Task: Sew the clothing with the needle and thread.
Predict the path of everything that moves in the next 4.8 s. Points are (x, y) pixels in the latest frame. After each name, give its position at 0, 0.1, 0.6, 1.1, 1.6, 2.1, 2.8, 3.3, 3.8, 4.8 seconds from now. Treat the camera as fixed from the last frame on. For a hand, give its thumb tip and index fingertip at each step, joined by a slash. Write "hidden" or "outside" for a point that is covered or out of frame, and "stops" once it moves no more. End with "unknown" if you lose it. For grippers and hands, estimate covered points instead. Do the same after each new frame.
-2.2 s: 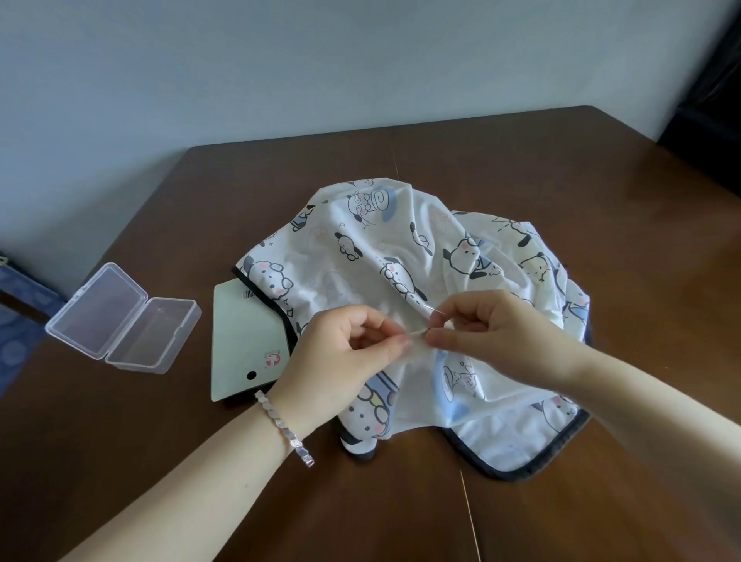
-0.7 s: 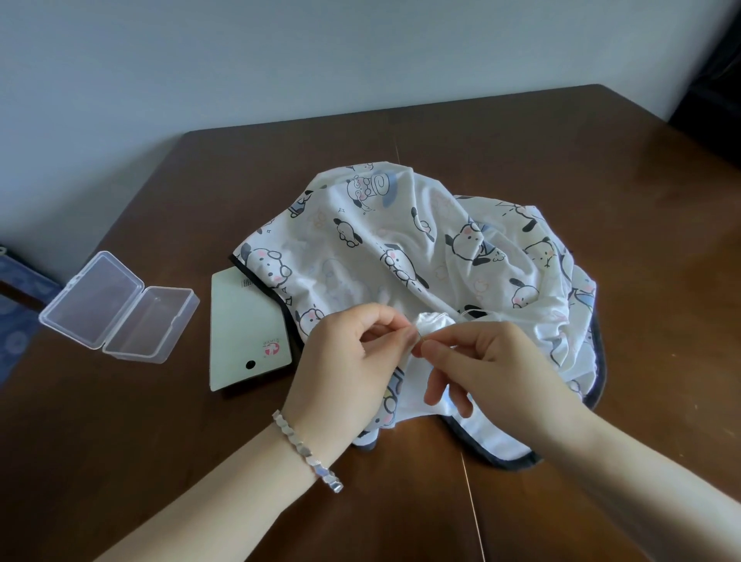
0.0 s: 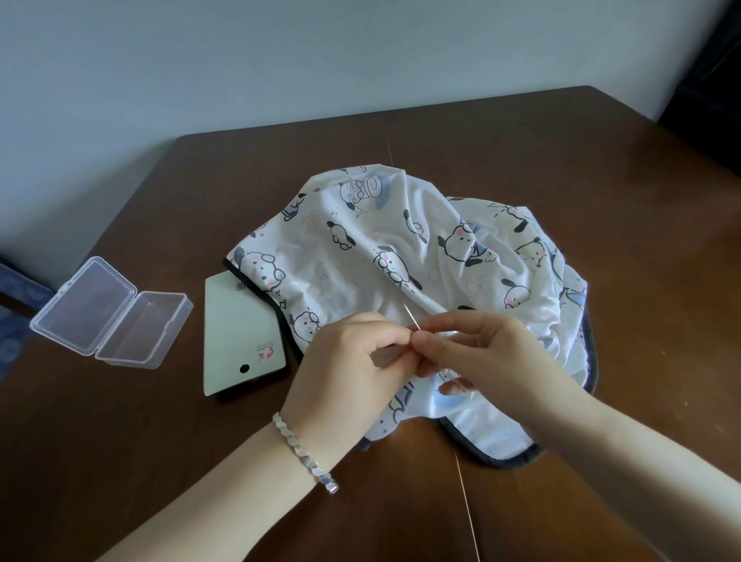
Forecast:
sewing needle with white thread: (412, 319) (411, 321) (419, 326) (456, 257) (472, 216) (412, 281) (463, 261) (421, 317) (423, 302) (405, 325)
left hand: (427, 344)/(433, 354) (434, 346)/(435, 354) (416, 330)/(431, 324) (416, 322)/(419, 328) (398, 315)/(394, 327) (396, 314)/(401, 324) (400, 322)/(405, 333) (403, 332)/(400, 337) (390, 333)/(394, 328) (393, 331)/(407, 335)
right hand: (407, 336)/(403, 336) (409, 334)/(402, 337) (414, 329)/(409, 327) (461, 252)/(470, 258) (486, 214)/(472, 214) (413, 283)/(408, 292) (458, 261)/(464, 274) (408, 334)/(413, 331) (426, 289)/(422, 310) (407, 317)/(400, 330)

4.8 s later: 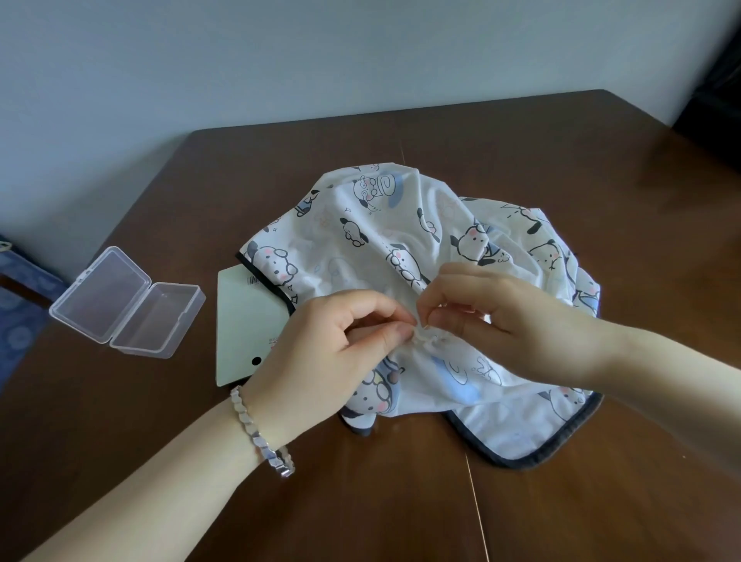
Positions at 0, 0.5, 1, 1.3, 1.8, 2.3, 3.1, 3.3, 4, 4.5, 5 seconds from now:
sewing needle with white thread: (421, 321) (421, 318) (420, 311) (430, 293) (458, 234) (489, 228) (474, 266) (524, 248) (426, 288) (446, 303) (414, 327)
left hand: (410, 327)/(424, 331) (434, 328)/(427, 321) (440, 327)/(428, 329) (429, 310)/(423, 318) (418, 298)/(413, 309) (393, 293)/(387, 306) (400, 303)/(394, 316) (397, 303)/(392, 316) (409, 314)/(403, 313) (396, 308)/(401, 310) (398, 307)/(400, 309)
right hand: (424, 313)/(417, 326) (419, 310)/(424, 330) (406, 321)/(391, 297) (427, 285)/(405, 293) (464, 220)/(444, 227) (515, 224)/(493, 224) (458, 264)/(459, 280) (524, 249)/(521, 267) (407, 309)/(411, 320) (462, 301)/(432, 310) (419, 336)/(410, 351)

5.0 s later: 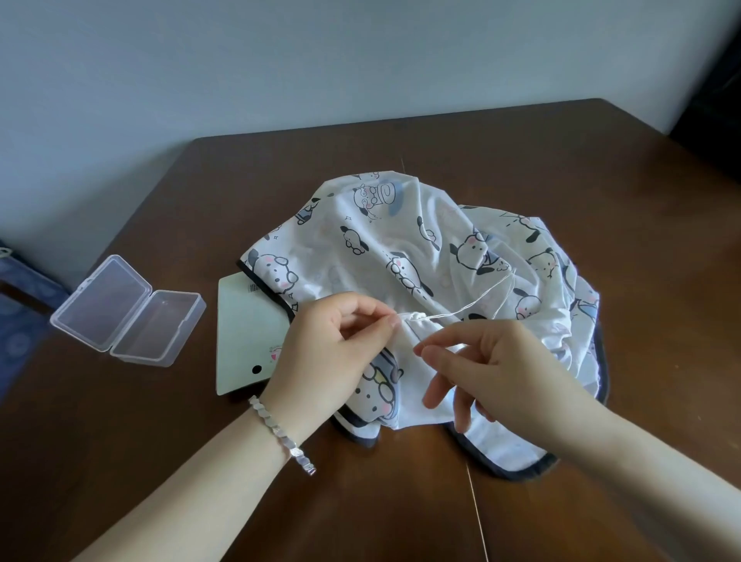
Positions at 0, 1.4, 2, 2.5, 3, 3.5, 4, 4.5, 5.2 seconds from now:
sewing needle with white thread: (415, 337) (426, 344) (442, 346) (435, 337) (449, 320) (494, 269) (526, 218) (574, 231) (466, 269)
left hand: (398, 316)/(401, 318) (417, 331)/(420, 327) (441, 357)/(451, 353) (440, 343)/(436, 348) (434, 334)/(426, 348) (447, 353)/(436, 361) (428, 330)/(412, 339) (387, 322)/(384, 335) (423, 325)/(429, 330)
right hand: (419, 346)/(410, 361) (427, 351)/(415, 346) (433, 335)/(420, 355) (430, 340)/(415, 347) (432, 349)/(437, 353) (499, 259)/(511, 263) (541, 221)/(529, 223) (617, 250)/(599, 239) (470, 269)/(464, 272)

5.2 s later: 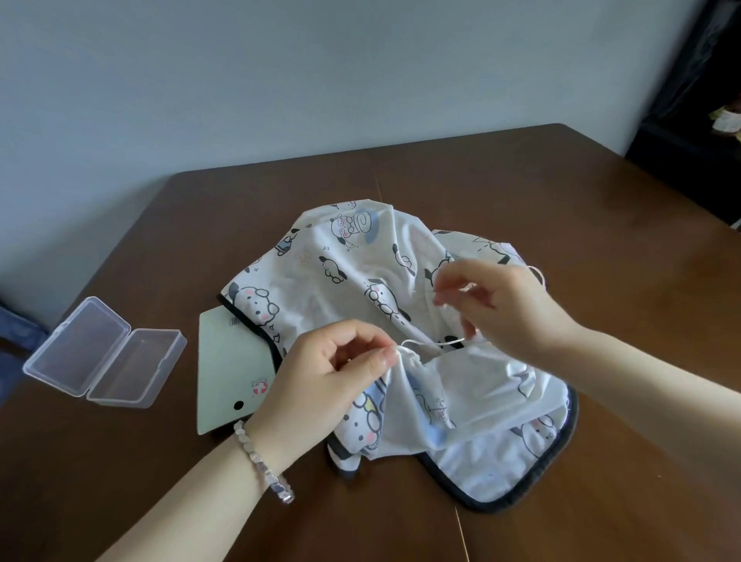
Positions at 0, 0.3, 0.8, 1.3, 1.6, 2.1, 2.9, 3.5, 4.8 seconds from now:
sewing needle with white thread: (438, 295) (394, 340) (392, 339) (395, 359) (399, 362) (397, 364) (421, 338) (485, 247) (436, 299)
left hand: (398, 354)/(402, 359) (380, 368)/(379, 367) (376, 369)/(378, 367) (380, 376)/(385, 372) (377, 387)/(391, 380) (397, 381)/(400, 380) (420, 350)/(411, 356) (361, 346)/(359, 347) (378, 344)/(372, 347)
right hand: (441, 295)/(435, 298) (414, 328)/(398, 334) (412, 324)/(391, 330) (406, 340)/(390, 348) (400, 350)/(388, 357) (394, 360)/(387, 369) (423, 321)/(410, 325) (514, 253)/(488, 251) (420, 303)/(421, 305)

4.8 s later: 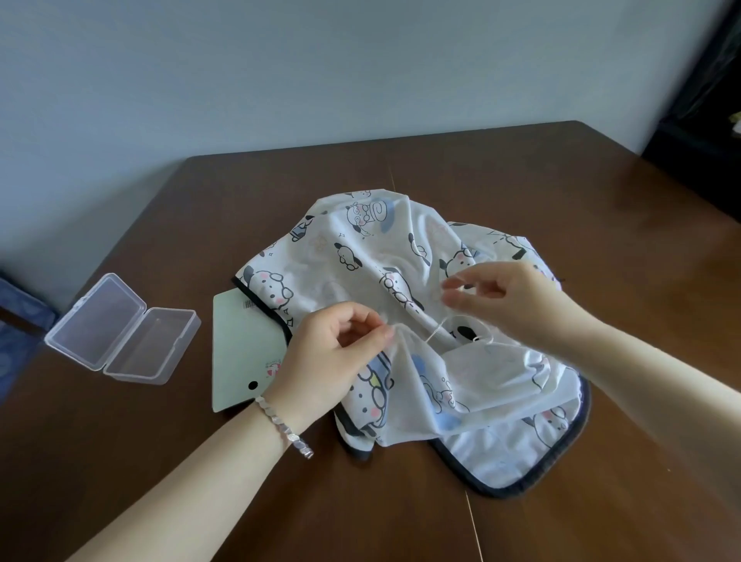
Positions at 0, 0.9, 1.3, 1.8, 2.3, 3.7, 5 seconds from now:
sewing needle with white thread: (455, 287) (432, 318) (432, 317) (436, 322) (435, 317) (456, 302) (396, 360)
left hand: (396, 329)/(390, 331) (387, 387)/(371, 364) (379, 378)/(366, 364) (384, 368)/(355, 359) (364, 360)/(343, 345) (397, 332)/(396, 334) (390, 350)/(398, 352)
right hand: (439, 290)/(439, 293) (419, 340)/(431, 353) (420, 340)/(433, 353) (425, 344)/(438, 354) (423, 340)/(437, 353) (458, 310)/(436, 323) (400, 360)/(384, 377)

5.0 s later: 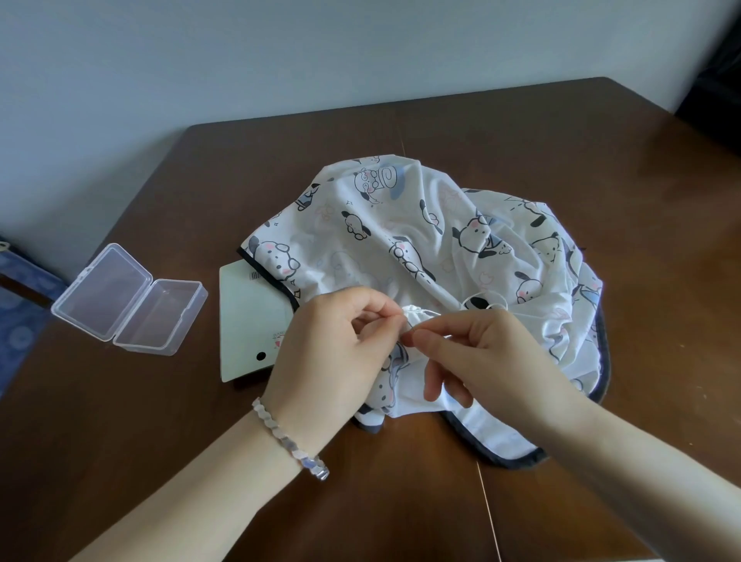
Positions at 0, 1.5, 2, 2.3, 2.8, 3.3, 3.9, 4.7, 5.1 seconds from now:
sewing needle with white thread: (406, 329) (456, 299) (496, 217) (464, 248) (514, 187) (458, 196) (424, 265) (453, 248) (423, 289)
left hand: (401, 320)/(409, 322) (435, 333)/(441, 334) (427, 317)/(433, 322) (404, 305)/(409, 314) (406, 305)/(408, 313) (407, 297)/(409, 307) (410, 302)/(412, 312) (411, 308)/(412, 315) (403, 315)/(404, 310)
right hand: (410, 330)/(394, 347) (456, 296)/(448, 302) (474, 225)/(474, 223) (461, 256)/(463, 257) (498, 202)/(490, 204) (462, 198)/(453, 199) (422, 277)/(411, 290) (463, 247)/(443, 262) (447, 284)/(418, 284)

